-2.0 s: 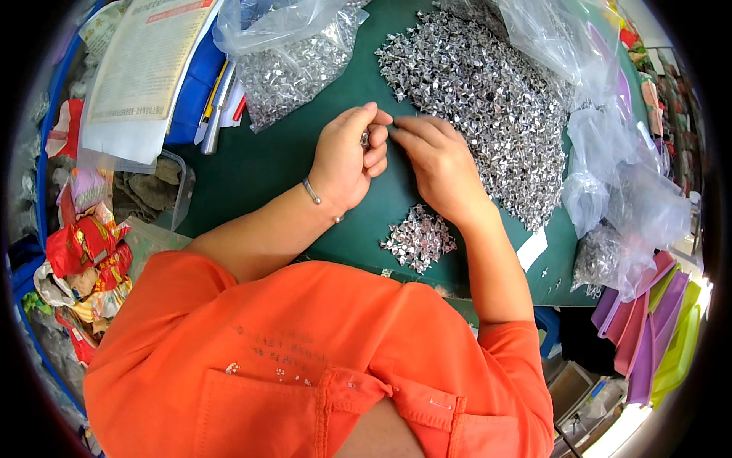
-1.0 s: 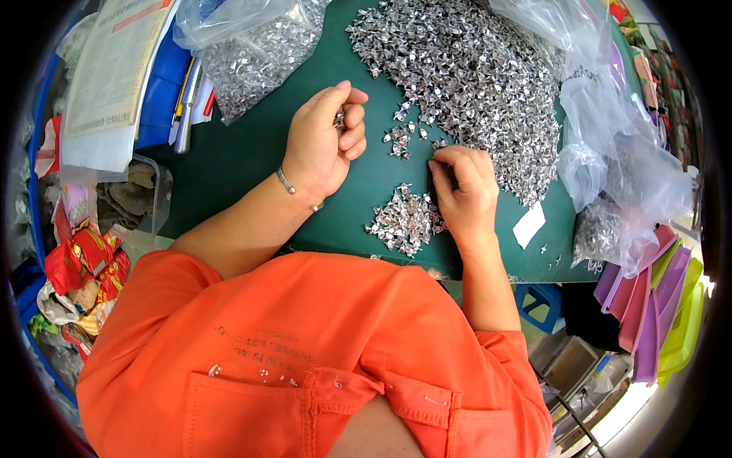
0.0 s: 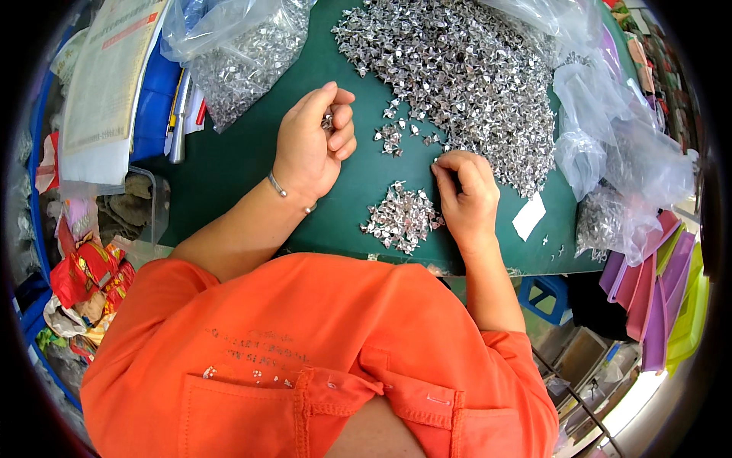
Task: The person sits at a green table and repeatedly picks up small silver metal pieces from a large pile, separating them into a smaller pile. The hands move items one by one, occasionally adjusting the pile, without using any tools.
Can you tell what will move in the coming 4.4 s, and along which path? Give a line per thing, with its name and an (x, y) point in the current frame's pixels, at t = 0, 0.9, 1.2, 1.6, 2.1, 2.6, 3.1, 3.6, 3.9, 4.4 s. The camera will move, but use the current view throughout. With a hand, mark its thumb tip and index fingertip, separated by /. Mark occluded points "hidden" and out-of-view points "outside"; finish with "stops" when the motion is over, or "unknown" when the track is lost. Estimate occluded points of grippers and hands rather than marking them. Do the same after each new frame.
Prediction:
right hand: (442, 167)/(445, 164) (428, 151)/(428, 146) (431, 153)/(433, 147) (432, 158)/(431, 151) (436, 146)/(437, 138) (425, 165)/(427, 157) (424, 184)/(419, 177) (436, 158)/(434, 151) (419, 170)/(419, 163) (452, 143)/(449, 136)

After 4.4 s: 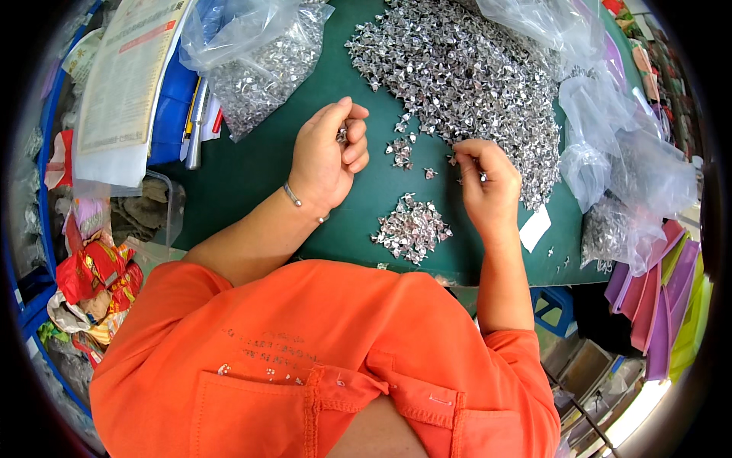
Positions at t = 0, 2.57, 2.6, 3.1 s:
small silver metal piece: hidden (430, 174) (429, 175) (430, 190)
right hand: (460, 157)/(458, 150) (442, 177)/(444, 174) (439, 179)/(441, 177) (466, 175)/(464, 169)

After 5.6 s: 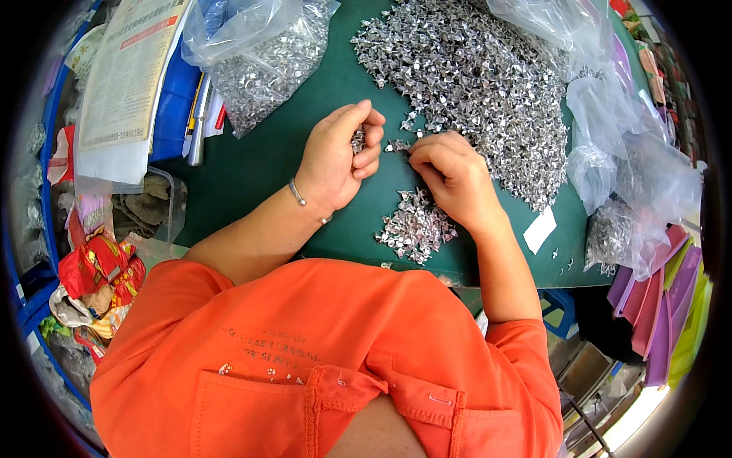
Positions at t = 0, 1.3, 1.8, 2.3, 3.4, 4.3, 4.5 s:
right hand: (421, 159)/(420, 156) (420, 151)/(419, 144) (428, 161)/(427, 156) (424, 145)/(413, 137) (439, 144)/(440, 137) (415, 152)/(416, 147) (435, 146)/(437, 141)

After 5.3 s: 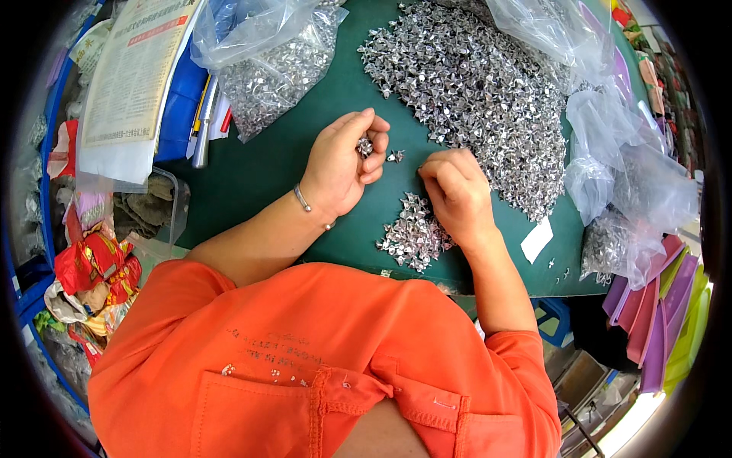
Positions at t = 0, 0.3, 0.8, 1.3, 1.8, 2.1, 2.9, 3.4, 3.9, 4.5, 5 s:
right hand: (428, 171)/(429, 171) (437, 168)/(438, 161) (407, 162)/(403, 156) (418, 175)/(420, 169) (399, 163)/(398, 153) (438, 167)/(433, 160) (434, 222)/(429, 210) (461, 217)/(463, 214) (445, 231)/(454, 221) (493, 210)/(487, 192) (484, 218)/(485, 210)

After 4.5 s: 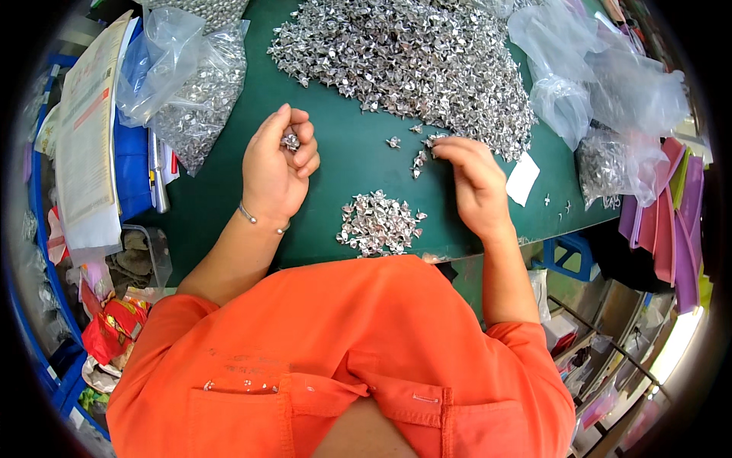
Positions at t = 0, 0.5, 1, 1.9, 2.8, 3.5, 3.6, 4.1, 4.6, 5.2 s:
small silver metal piece: hidden (437, 161) (428, 172) (425, 206) stops
small silver metal piece: (416, 172) (416, 172) (416, 172) (416, 172) (435, 176) (431, 178) (426, 180) (417, 184) (417, 184) hidden
right hand: (461, 162)/(448, 145) (455, 173)/(452, 165) (435, 176)/(442, 169) (427, 190)/(433, 183) (440, 179)/(442, 166) (435, 182)/(439, 176) (430, 183)/(435, 179) (428, 171)/(421, 162) (429, 179)/(429, 176) (452, 173)/(454, 167)

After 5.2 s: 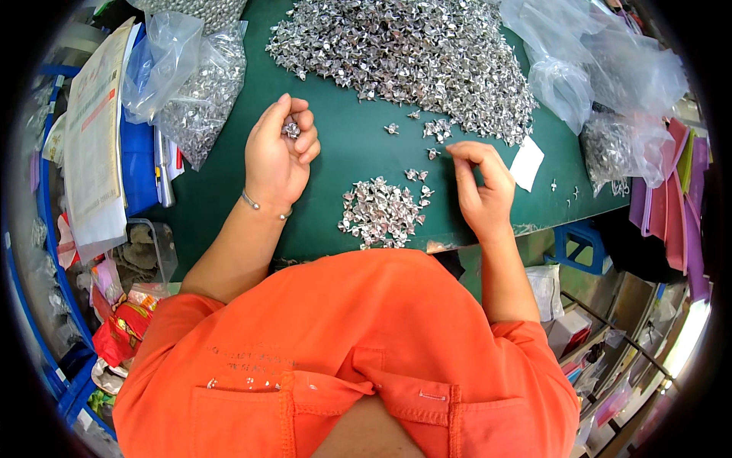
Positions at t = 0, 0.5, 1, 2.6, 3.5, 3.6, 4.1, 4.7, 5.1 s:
handful of small silver metal pieces: (291, 129) (335, 165) (414, 244) (418, 266) (420, 263) (421, 255) stops
small silver metal piece: hidden hidden hidden (439, 149) (440, 172) (441, 219) hidden hidden hidden
small silver metal piece: hidden hidden hidden (437, 141) (437, 141) (437, 141) (434, 153) (421, 163) (421, 163)
left hand: (283, 97)/(302, 104) (339, 129)/(359, 144) (426, 208)/(440, 235) (447, 243)/(443, 268) (438, 226)/(449, 261) (426, 208)/(453, 251) (432, 218)/(451, 255) stops
right hand: (453, 159)/(454, 152) (426, 181)/(433, 176) (436, 161)/(436, 157) (454, 150)/(452, 139) (446, 175)/(453, 168) (455, 219)/(464, 209) (443, 154)/(450, 147) (450, 161)/(452, 154) (462, 152)/(460, 147)

